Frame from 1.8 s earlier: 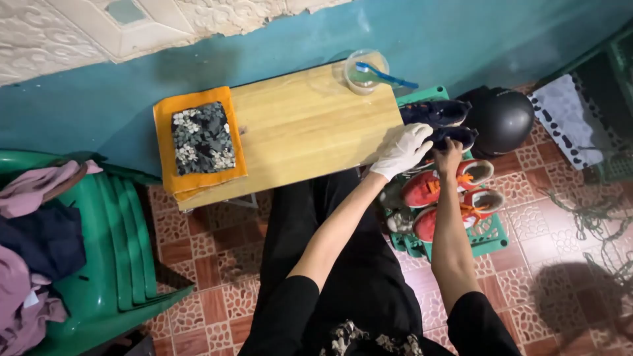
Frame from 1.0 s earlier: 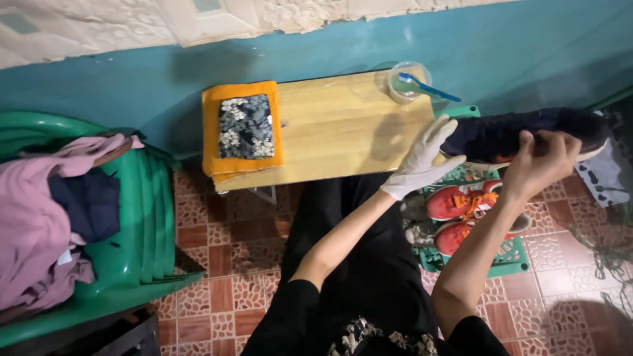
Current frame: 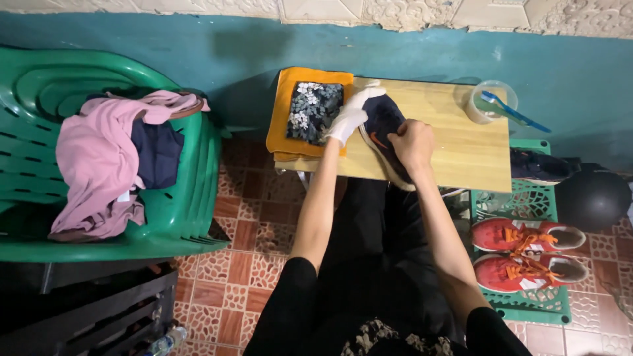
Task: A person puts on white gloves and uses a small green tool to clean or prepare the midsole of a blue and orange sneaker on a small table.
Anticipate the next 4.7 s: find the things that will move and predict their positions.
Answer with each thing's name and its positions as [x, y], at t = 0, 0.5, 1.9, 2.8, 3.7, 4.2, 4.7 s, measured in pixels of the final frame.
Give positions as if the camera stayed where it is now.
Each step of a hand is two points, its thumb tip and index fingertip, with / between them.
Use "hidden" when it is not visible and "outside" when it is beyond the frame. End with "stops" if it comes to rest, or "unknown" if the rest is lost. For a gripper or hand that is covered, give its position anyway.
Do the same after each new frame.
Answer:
navy and orange sneaker: [388, 138] [387, 148] [389, 153] [390, 156] [394, 147] stops
left hand: [375, 110]/[383, 79] [386, 105]/[400, 90] [343, 188]/[364, 145] [404, 161]/[384, 127] [403, 138]/[401, 137] [385, 128]/[390, 126] [336, 105]/[339, 101]
right hand: [390, 136]/[398, 132] [383, 142]/[389, 145] [431, 200]/[412, 162] [398, 168]/[408, 143] [397, 158]/[409, 122] [404, 151]/[406, 130] [403, 147]/[404, 133]

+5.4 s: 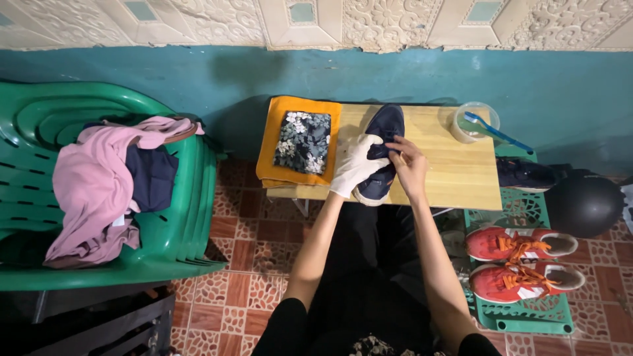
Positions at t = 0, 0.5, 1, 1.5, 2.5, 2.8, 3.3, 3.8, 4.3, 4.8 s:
left hand: [392, 161]/[383, 142] [388, 156]/[379, 138] [388, 153]/[386, 145] [390, 145]/[388, 140] [355, 134]/[354, 129] [342, 133]/[340, 127] [360, 130]/[353, 120] [386, 163]/[378, 127] [377, 153]/[377, 128] [377, 151]/[380, 127]
right hand: [390, 153]/[386, 143] [390, 145]/[388, 143] [400, 139]/[396, 137] [396, 138]/[394, 142] [424, 137]/[425, 134] [419, 150]/[418, 144] [401, 147]/[410, 127] [390, 157]/[400, 129] [396, 163]/[400, 128] [396, 162]/[400, 130]

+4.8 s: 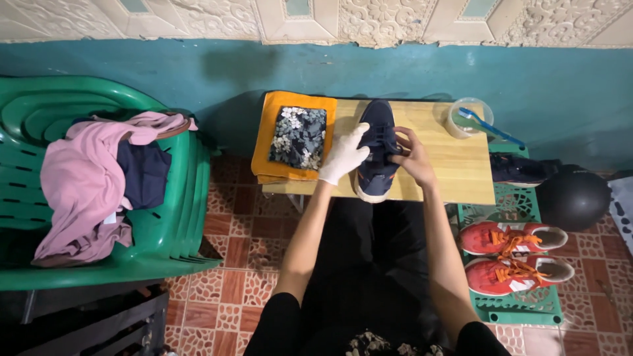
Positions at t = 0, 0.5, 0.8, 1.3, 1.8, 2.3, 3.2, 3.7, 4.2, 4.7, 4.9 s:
left hand: [370, 148]/[373, 123] [371, 147]/[365, 127] [369, 147]/[365, 126] [367, 148]/[367, 127] [373, 149]/[370, 127] [373, 148]/[369, 124] [380, 144]/[383, 128] [379, 148]/[377, 138] [386, 149]/[390, 136] [387, 146]/[381, 131] [380, 149]/[376, 126]
right hand: [389, 159]/[393, 127] [374, 167]/[372, 148] [382, 160]/[375, 143] [385, 149]/[387, 149] [379, 157]/[379, 139] [378, 154]/[376, 139] [386, 154]/[384, 138] [389, 147]/[390, 130] [382, 160]/[386, 132] [388, 154]/[392, 134] [386, 154]/[392, 134]

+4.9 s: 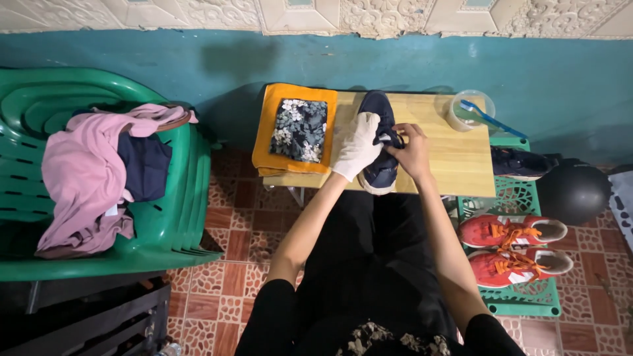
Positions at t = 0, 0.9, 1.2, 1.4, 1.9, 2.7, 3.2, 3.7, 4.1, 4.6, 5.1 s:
left hand: [381, 142]/[378, 119] [366, 145]/[381, 128] [367, 146]/[381, 131] [370, 145]/[386, 129] [377, 148]/[384, 128] [383, 147]/[381, 124] [377, 144]/[374, 120] [379, 139]/[379, 120] [383, 140]/[387, 128] [377, 138]/[380, 128] [383, 136]/[383, 128]
right hand: [387, 147]/[393, 128] [393, 150]/[400, 128] [390, 151]/[398, 127] [390, 149]/[398, 126] [395, 145]/[396, 122] [385, 140]/[384, 131] [379, 138]/[381, 132] [382, 139]/[390, 123] [394, 141]/[402, 124] stops

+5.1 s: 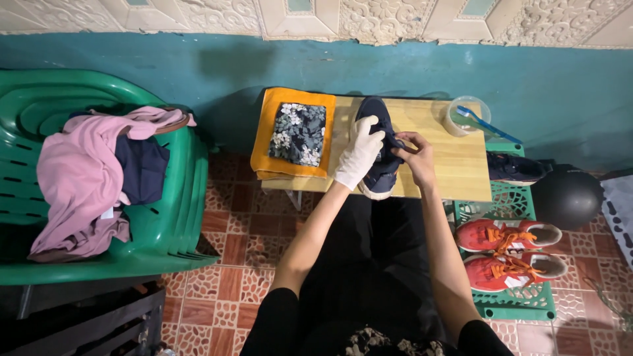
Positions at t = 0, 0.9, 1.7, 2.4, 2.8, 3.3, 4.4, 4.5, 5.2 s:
left hand: [379, 140]/[380, 132] [383, 150]/[385, 133] [378, 152]/[369, 132] [382, 154]/[383, 138] [365, 138]/[373, 139] [378, 145]/[375, 131] [376, 139]/[374, 127] [376, 136]/[374, 126] [379, 121]/[369, 118]
right hand: [391, 148]/[399, 132] [391, 142]/[396, 133] [394, 141]/[379, 142] [387, 152]/[396, 131] [399, 147]/[402, 133] [397, 145]/[383, 131] [390, 126]/[393, 126] [389, 127]/[392, 127] [389, 118]/[393, 125]

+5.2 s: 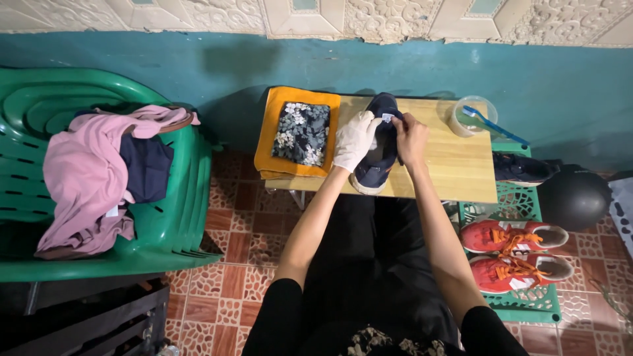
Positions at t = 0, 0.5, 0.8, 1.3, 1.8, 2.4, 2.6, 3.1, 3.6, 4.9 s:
left hand: [383, 120]/[373, 117] [390, 127]/[379, 110] [380, 114]/[375, 110] [377, 114]/[376, 111] [366, 114]/[368, 115] [386, 120]/[386, 123] [381, 118]/[376, 113] [367, 114]/[364, 113] [393, 153]/[380, 106] [370, 102]/[367, 104]
right hand: [394, 117]/[397, 124] [386, 134]/[394, 125] [388, 139]/[394, 124] [385, 142]/[393, 131] [406, 156]/[403, 145] [407, 127]/[395, 112] [396, 128]/[385, 119] [388, 127]/[378, 118] [389, 127]/[383, 110] [384, 154]/[392, 122]

